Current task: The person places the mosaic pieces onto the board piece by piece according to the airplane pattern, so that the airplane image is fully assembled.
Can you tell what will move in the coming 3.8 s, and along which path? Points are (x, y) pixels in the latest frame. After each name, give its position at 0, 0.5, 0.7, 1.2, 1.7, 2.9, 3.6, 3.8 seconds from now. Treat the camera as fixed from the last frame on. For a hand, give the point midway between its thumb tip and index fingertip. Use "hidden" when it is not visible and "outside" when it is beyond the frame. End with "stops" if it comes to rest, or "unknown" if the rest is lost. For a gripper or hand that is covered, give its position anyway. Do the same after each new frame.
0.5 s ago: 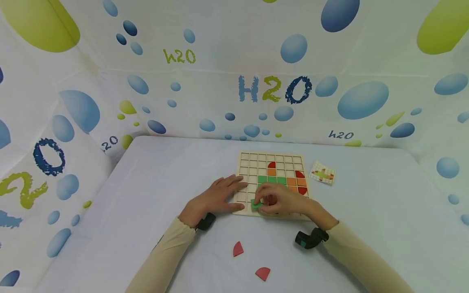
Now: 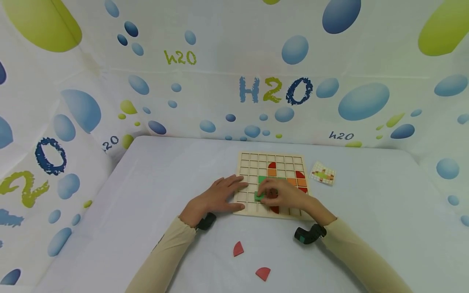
green square mosaic piece: (259, 196) (258, 191) (255, 188) stops
right hand: (253, 200) (251, 194) (250, 192) (247, 191) (248, 193) (240, 214) (233, 245) (233, 249)

